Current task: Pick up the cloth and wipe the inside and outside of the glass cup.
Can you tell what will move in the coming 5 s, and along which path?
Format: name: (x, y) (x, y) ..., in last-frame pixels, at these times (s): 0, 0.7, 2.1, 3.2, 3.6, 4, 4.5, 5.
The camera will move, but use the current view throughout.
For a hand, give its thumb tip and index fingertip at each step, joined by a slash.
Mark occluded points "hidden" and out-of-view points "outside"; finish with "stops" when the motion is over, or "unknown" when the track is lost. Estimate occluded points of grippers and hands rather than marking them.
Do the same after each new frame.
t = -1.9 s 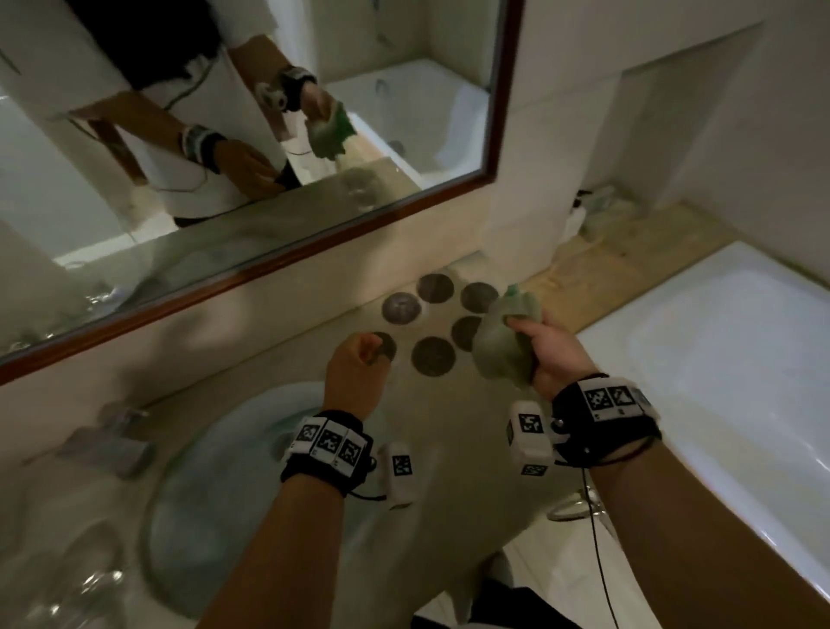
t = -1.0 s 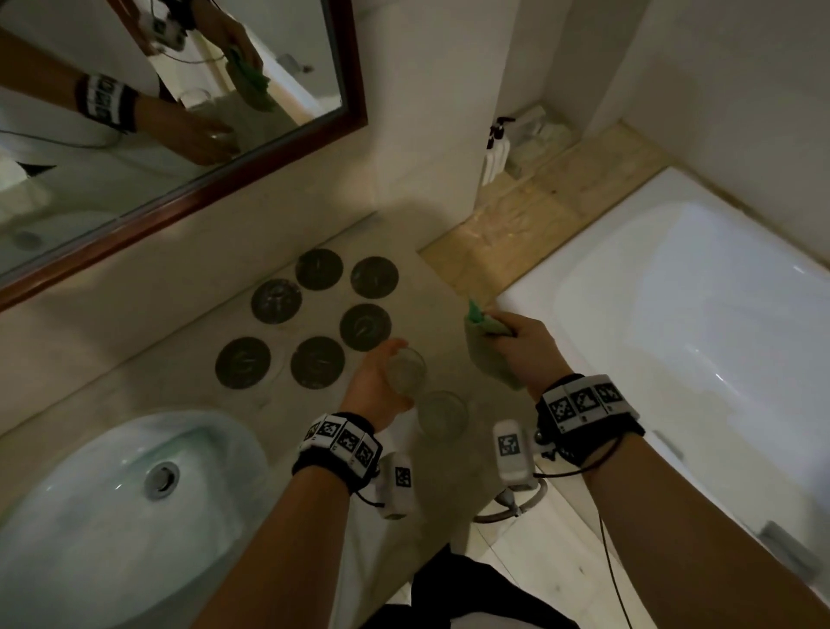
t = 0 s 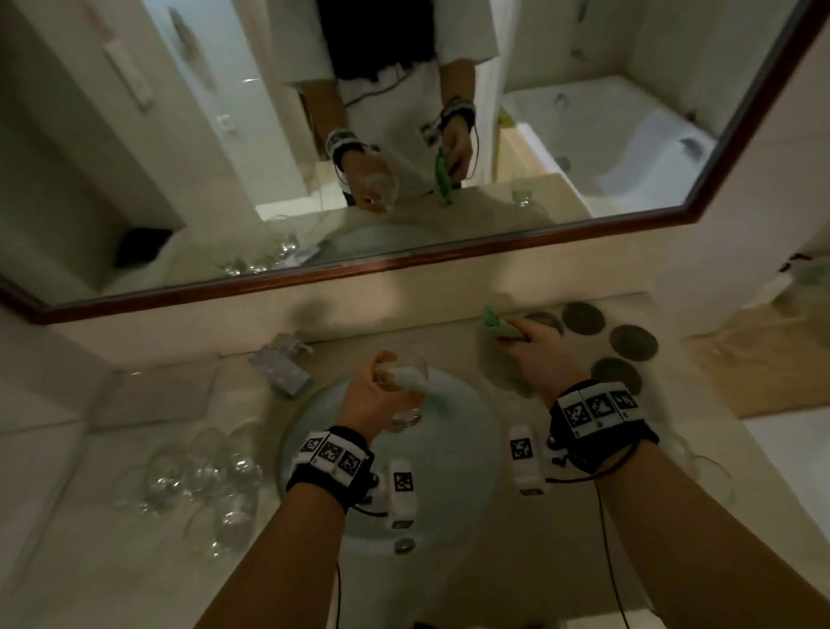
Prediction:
green cloth: (499, 353) (402, 388) (360, 387) (340, 385) (341, 369) (343, 387) (343, 385) (339, 377)
clear glass cup: (403, 389) (334, 431) (332, 393) hidden hidden (337, 388) (336, 383) hidden
left hand: (420, 397)/(395, 361) (345, 396)/(346, 414) (334, 357)/(335, 366) (329, 368)/(343, 379) (325, 350)/(342, 356) (316, 338)/(321, 355) (315, 337)/(317, 355) (320, 354)/(333, 358)
right hand: (495, 339)/(486, 322) (407, 379)/(396, 362) (354, 367)/(352, 363) (315, 399)/(337, 350) (313, 383)/(338, 337) (337, 340)/(322, 363) (329, 337)/(322, 356) (313, 370)/(328, 337)

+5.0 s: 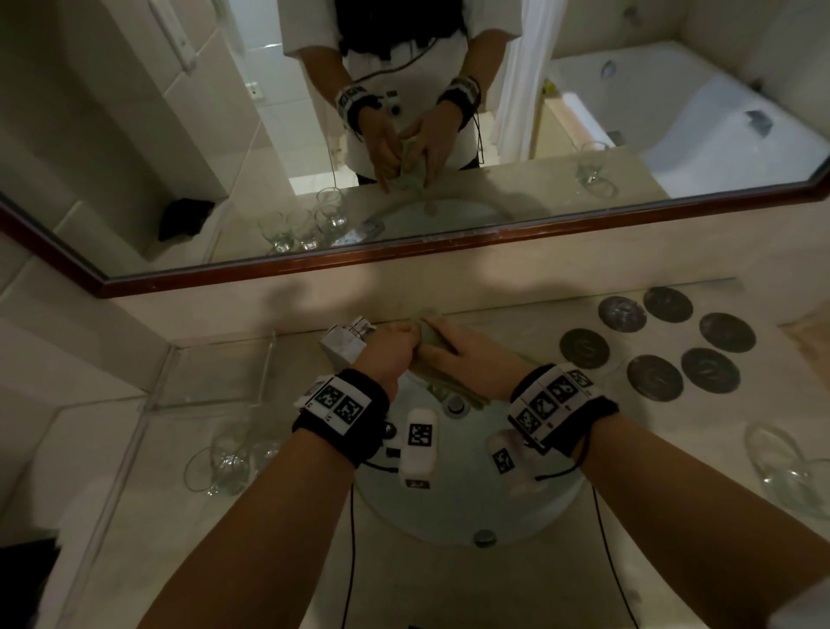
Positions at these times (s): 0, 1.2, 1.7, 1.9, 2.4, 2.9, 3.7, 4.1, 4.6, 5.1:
green cloth: (438, 363) (499, 354) (516, 395) (525, 401) (517, 406) (478, 382) (472, 381) (449, 375) (430, 394) (448, 375)
clear glass cup: hidden (487, 348) (501, 399) (507, 408) hidden hidden (460, 371) (439, 362) (422, 401) (432, 360)
left hand: (418, 337)/(435, 342) (457, 313)/(466, 335) (482, 349)/(495, 364) (493, 362)/(507, 375) (484, 380)/(494, 391) (464, 358)/(474, 367) (428, 324)/(436, 353) (399, 341)/(409, 362) (413, 355)/(423, 366) (398, 326)/(405, 348)
right hand: (415, 355)/(421, 319) (503, 302)/(461, 338) (483, 352)/(473, 360) (488, 378)/(480, 364) (491, 414)/(474, 356) (463, 410)/(449, 359) (464, 336)/(435, 366) (446, 327)/(418, 357) (396, 382)/(401, 363) (443, 327)/(407, 363)

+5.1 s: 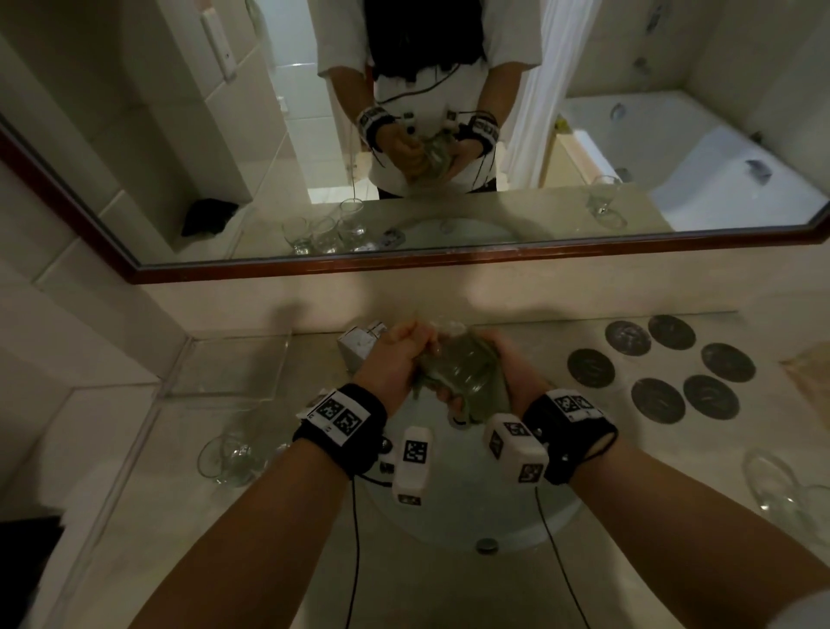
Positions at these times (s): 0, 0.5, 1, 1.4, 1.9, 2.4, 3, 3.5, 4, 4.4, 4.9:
green cloth: (469, 376) (476, 368) (493, 368) (521, 374) (570, 346) (576, 317) (527, 348) (501, 348) (468, 349) (442, 353) (415, 368)
clear glass cup: (456, 361) (467, 340) (475, 331) (509, 331) (514, 318) (514, 332) (494, 342) (478, 343) (444, 344) (422, 356) (404, 368)
left hand: (427, 326)/(433, 346) (448, 336)/(448, 350) (484, 339)/(454, 300) (535, 343)/(495, 294) (544, 328)/(501, 289) (541, 371)/(512, 314) (537, 377)/(519, 321) (488, 374)/(476, 314) (453, 363)/(441, 319) (425, 341)/(429, 345) (394, 336)/(411, 364)
right hand: (468, 330)/(431, 362) (474, 323)/(448, 334) (482, 315)/(451, 334) (522, 322)/(497, 344) (598, 296)/(556, 316) (576, 304)/(572, 292) (510, 344)/(515, 296) (506, 331)/(489, 312) (470, 333)/(461, 305) (433, 358)/(420, 295) (403, 395)/(396, 313)

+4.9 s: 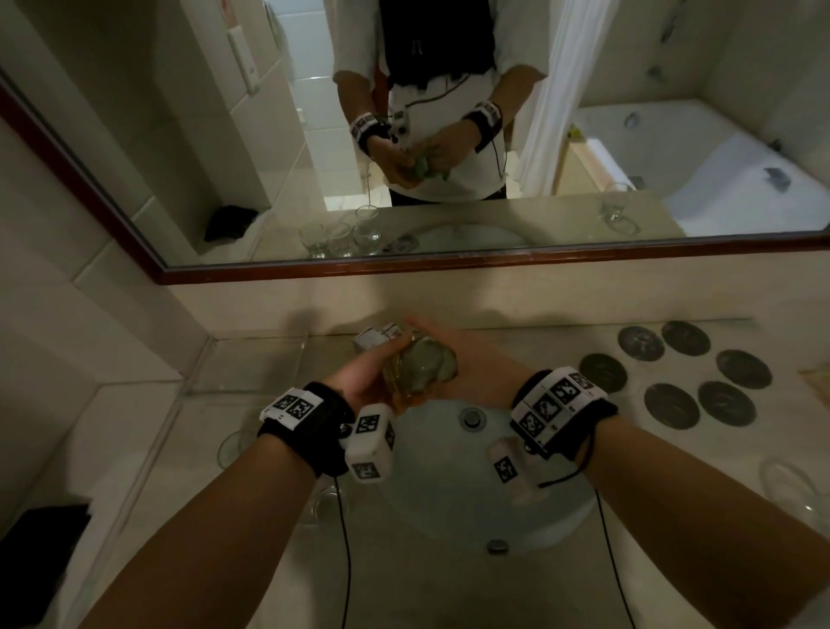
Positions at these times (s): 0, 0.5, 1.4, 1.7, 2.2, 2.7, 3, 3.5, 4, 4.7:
green cloth: (428, 364) (461, 371) (419, 373) (411, 390) (325, 394) (324, 408) (338, 419) (344, 424) (393, 404) outside
clear glass cup: (418, 366) (435, 363) (398, 372) (396, 386) (304, 399) (244, 478) (267, 499) (277, 499) hidden hidden
left hand: (409, 334)/(425, 362) (426, 387)/(427, 337) (390, 346)/(398, 364) (408, 428)/(406, 359) (323, 428)/(303, 387) (278, 494)/(243, 459) (295, 513)/(257, 478) (297, 521)/(263, 476) (280, 435)/(276, 421) (700, 411)/(708, 402)
right hand: (416, 390)/(411, 311) (445, 352)/(441, 331) (400, 374)/(396, 329) (384, 364)/(376, 352) (303, 378)/(298, 358) (326, 378)/(326, 359) (343, 400)/(341, 376) (347, 410)/(346, 385) (403, 368)/(398, 359) outside

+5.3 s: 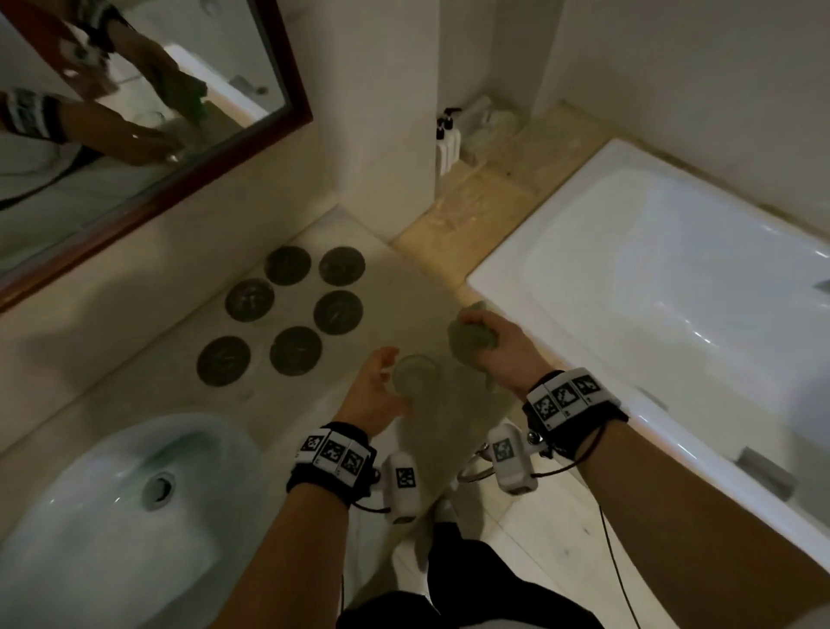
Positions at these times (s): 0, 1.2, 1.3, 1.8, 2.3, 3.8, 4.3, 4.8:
green cloth: (469, 342) (137, 467) (86, 505) (19, 575) (125, 501) outside outside outside
clear glass cup: (416, 379) (92, 504) (40, 548) outside (23, 581) outside outside outside
left hand: (414, 407)/(400, 355) (124, 521)/(71, 495) (69, 557)/(13, 537) outside outside/(62, 561) outside outside outside
right hand: (468, 355)/(456, 319) (128, 470)/(87, 447) (76, 504)/(33, 482) (18, 549)/outside (111, 479)/(89, 468) outside outside outside

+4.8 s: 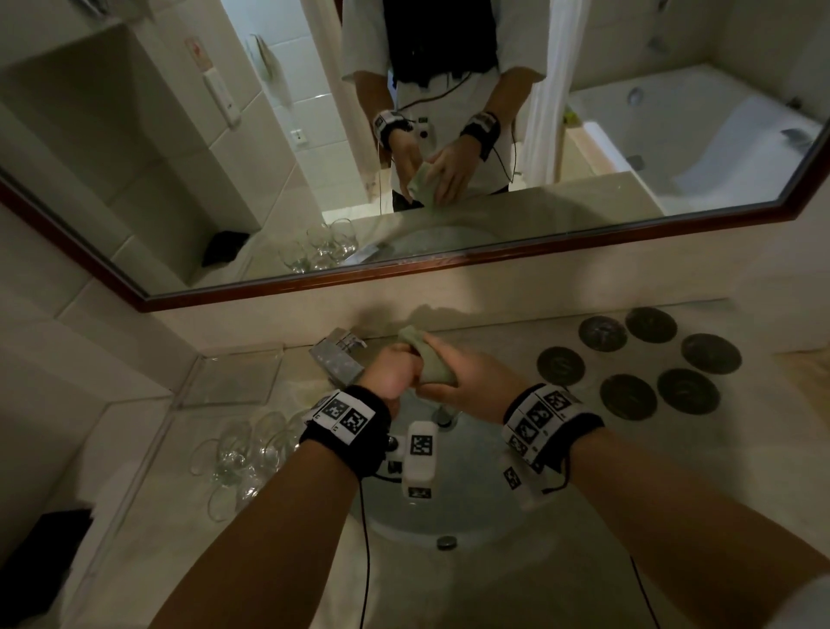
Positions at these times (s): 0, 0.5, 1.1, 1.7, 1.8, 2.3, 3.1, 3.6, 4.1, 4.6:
green cloth: (427, 357) (450, 359) (452, 356) (416, 348) (414, 347) (435, 363) (429, 365) (421, 356) (447, 370) (456, 364)
clear glass cup: (448, 377) (448, 363) (446, 359) (436, 359) (435, 360) (427, 360) hidden hidden (437, 367) (449, 360)
left hand: (420, 374)/(434, 365) (426, 328)/(438, 334) (418, 323)/(430, 332) (409, 349)/(427, 342) (409, 346)/(425, 339) (403, 328)/(410, 335) (419, 332)/(430, 340) (411, 359)/(428, 355) (413, 326)/(423, 336) (425, 327)/(433, 335)
right hand: (416, 389)/(418, 328) (428, 334)/(423, 330) (445, 309)/(418, 341) (408, 378)/(413, 329) (404, 377)/(410, 324) (425, 317)/(403, 345) (414, 343)/(407, 332) (403, 375)/(407, 328) (433, 320)/(412, 341) (445, 314)/(422, 335)

